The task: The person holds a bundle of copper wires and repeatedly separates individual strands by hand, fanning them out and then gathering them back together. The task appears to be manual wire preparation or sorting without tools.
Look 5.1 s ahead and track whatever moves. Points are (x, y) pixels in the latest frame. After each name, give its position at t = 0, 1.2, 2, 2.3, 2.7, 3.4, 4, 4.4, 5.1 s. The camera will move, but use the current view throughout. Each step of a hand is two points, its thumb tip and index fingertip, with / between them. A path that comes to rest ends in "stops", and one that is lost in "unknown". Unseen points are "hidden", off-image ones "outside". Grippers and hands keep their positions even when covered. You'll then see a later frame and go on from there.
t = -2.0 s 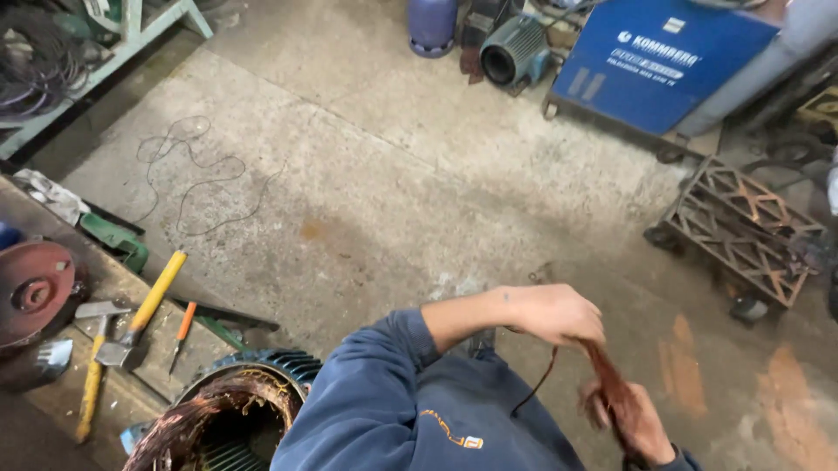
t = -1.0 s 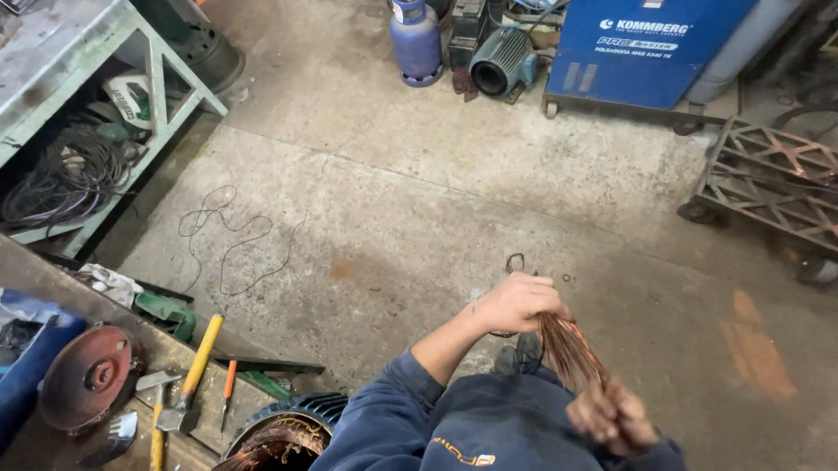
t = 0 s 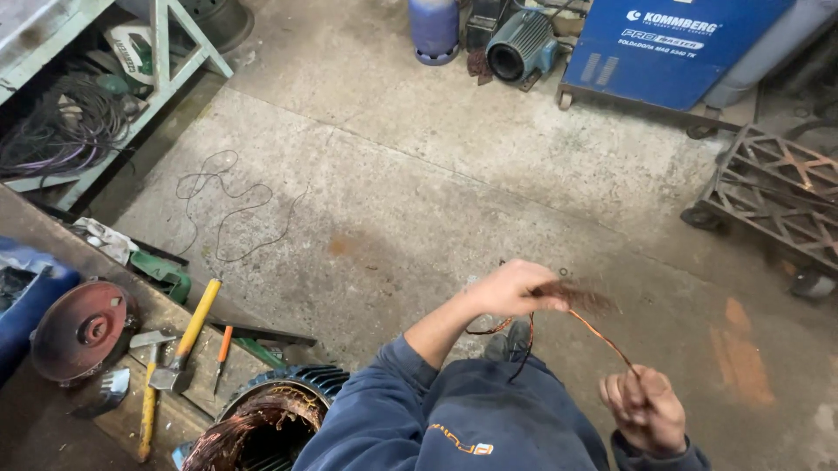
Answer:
bundle of copper wires: (540, 296) (571, 298) (558, 295) stops
left hand: (560, 312)/(556, 299) (578, 304)/(587, 296) (566, 302)/(571, 300) (567, 303)/(566, 303) (563, 295)/(564, 297) (559, 290)/(562, 290) (562, 295)/(567, 295) (566, 301)/(570, 306) (565, 299)/(570, 302)
right hand: (657, 372)/(644, 407) (594, 290)/(589, 287) (609, 292)/(605, 292) (596, 293)/(593, 294) (599, 289)/(597, 284) (610, 290)/(603, 282) (604, 282)/(602, 280) (611, 279)/(610, 277) (594, 277)/(592, 277)

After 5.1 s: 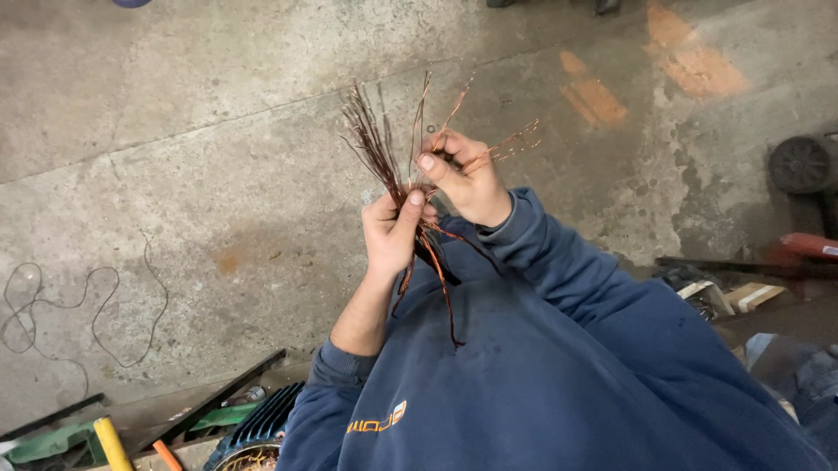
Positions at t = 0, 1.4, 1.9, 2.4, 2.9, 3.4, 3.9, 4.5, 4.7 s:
bundle of copper wires: (405, 200) (394, 197) (398, 196) (405, 235) (362, 237) (344, 233) (344, 230) (345, 230) (333, 220)
left hand: (419, 195)/(427, 192) (413, 190)/(419, 187) (420, 189)/(430, 184) (434, 235)/(446, 226) (411, 223)/(399, 209) (396, 221)/(381, 210) (389, 217)/(375, 210) (378, 221)/(369, 207) (346, 212)/(357, 204)
right hand: (424, 161)/(423, 161) (464, 140)/(456, 153) (441, 175)/(421, 169) (472, 248)/(474, 276) (463, 249)/(466, 273) (459, 250)/(469, 240) (480, 231)/(471, 244) (463, 240)/(474, 228) (480, 220)/(484, 241)

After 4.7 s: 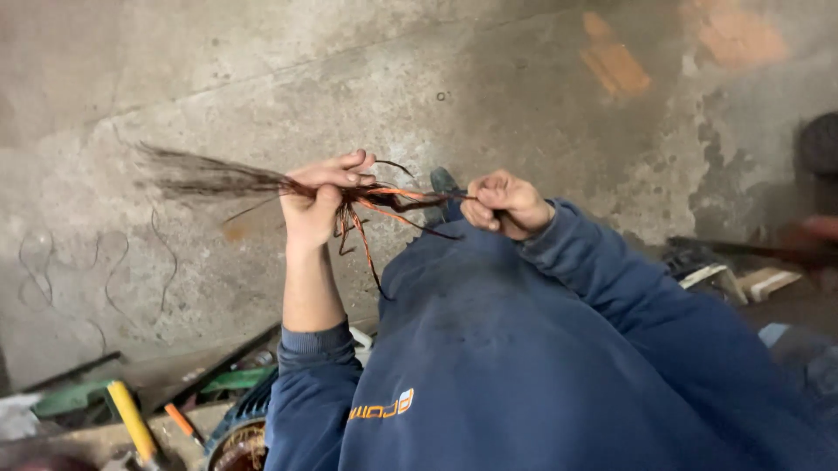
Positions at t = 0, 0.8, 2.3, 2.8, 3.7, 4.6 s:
bundle of copper wires: (327, 192) (433, 177) (421, 186) (419, 189) (418, 188) (425, 193)
left hand: (340, 184)/(352, 175) (453, 177)/(459, 163) (436, 181)/(438, 181) (436, 186)/(438, 183) (431, 183)/(433, 185) (440, 187)/(451, 185)
right hand: (485, 190)/(488, 212) (437, 161)/(441, 142) (452, 160)/(454, 163) (520, 101)/(484, 71) (469, 144)/(460, 134) (438, 155)/(430, 158)

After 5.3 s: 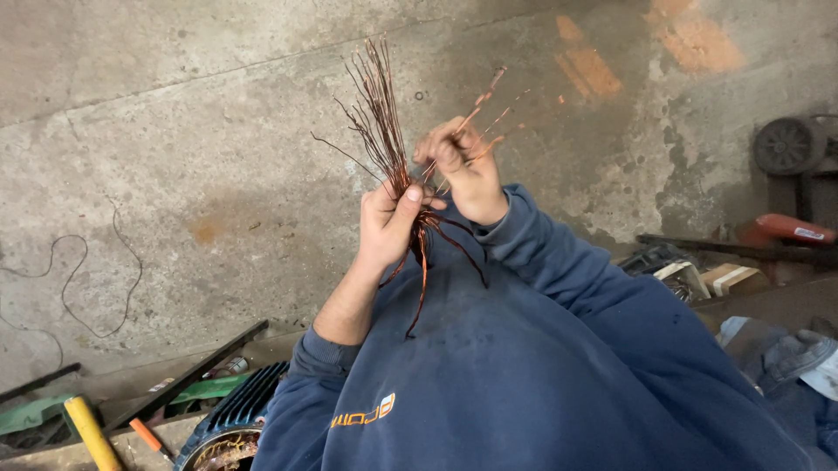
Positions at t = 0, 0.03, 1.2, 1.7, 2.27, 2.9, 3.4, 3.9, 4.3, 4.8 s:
left hand: (417, 188)/(426, 191) (417, 188)/(426, 192) (422, 193)/(433, 195) (422, 193)/(435, 190) (420, 192)/(432, 192) (421, 192)/(432, 190) (422, 194)/(433, 192) (422, 192)/(431, 191) (420, 190)/(429, 192) (403, 169)/(420, 186)
right hand: (437, 152)/(434, 156) (442, 150)/(437, 154) (419, 159)/(415, 158) (424, 157)/(418, 159) (424, 159)/(423, 148) (421, 155)/(414, 142) (423, 155)/(424, 157) (423, 153)/(419, 151) (426, 148)/(425, 147) (452, 142)/(438, 144)

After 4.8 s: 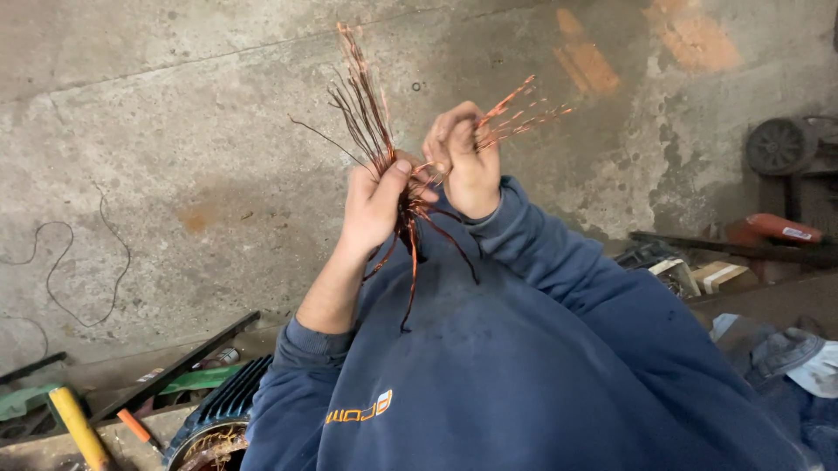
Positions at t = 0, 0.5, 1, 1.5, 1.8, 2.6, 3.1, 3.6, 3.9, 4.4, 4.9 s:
bundle of copper wires: (393, 175) (420, 185) (399, 186) (391, 185) (393, 185) (359, 192) (341, 196) (330, 199) (327, 202) (361, 202) (363, 196)
left hand: (404, 162)/(421, 180) (436, 175)/(448, 183) (423, 171)/(424, 195) (427, 184)/(415, 205) (427, 180)/(403, 208) (396, 190)/(369, 185) (389, 210)/(363, 191) (380, 209)/(356, 192) (380, 212)/(358, 191) (384, 193)/(392, 186) (360, 161)/(395, 159)
right hand: (456, 135)/(441, 137) (546, 55)/(523, 45) (449, 175)/(427, 171) (458, 156)/(444, 160) (467, 152)/(453, 148) (440, 204)/(445, 184) (452, 221)/(441, 244) (456, 220)/(469, 189) (473, 201)/(466, 220) (493, 176)/(490, 204) (460, 205)/(446, 214)

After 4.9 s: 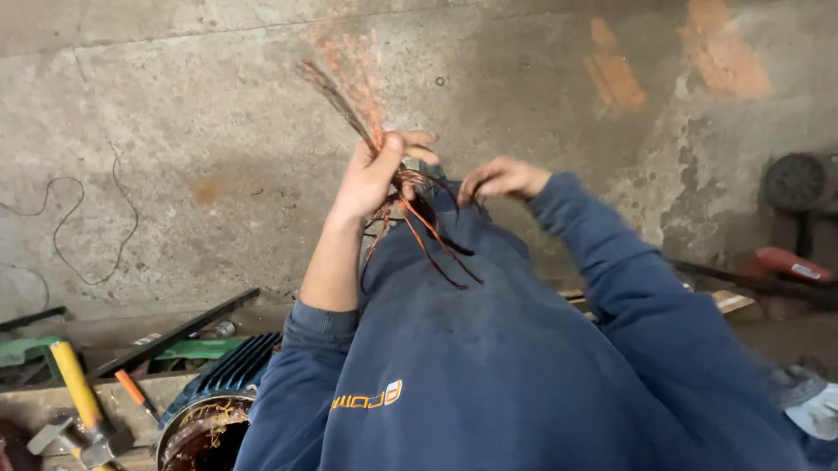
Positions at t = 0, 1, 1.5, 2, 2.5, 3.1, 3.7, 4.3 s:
bundle of copper wires: (390, 167) (447, 161) (442, 159) (440, 158) stops
left hand: (392, 131)/(426, 134) (464, 153)/(473, 145) (455, 151)/(463, 161) (451, 148)/(455, 160) (445, 151)/(453, 138) (447, 157)/(457, 144) (442, 157)/(454, 156) (444, 154)/(454, 153)
right hand: (483, 189)/(466, 198) (486, 124)/(485, 129) (478, 136)/(474, 137) (483, 122)/(475, 102) (525, 123)/(504, 129) (456, 139)/(452, 129) (459, 136)/(454, 133) (468, 125)/(472, 115)

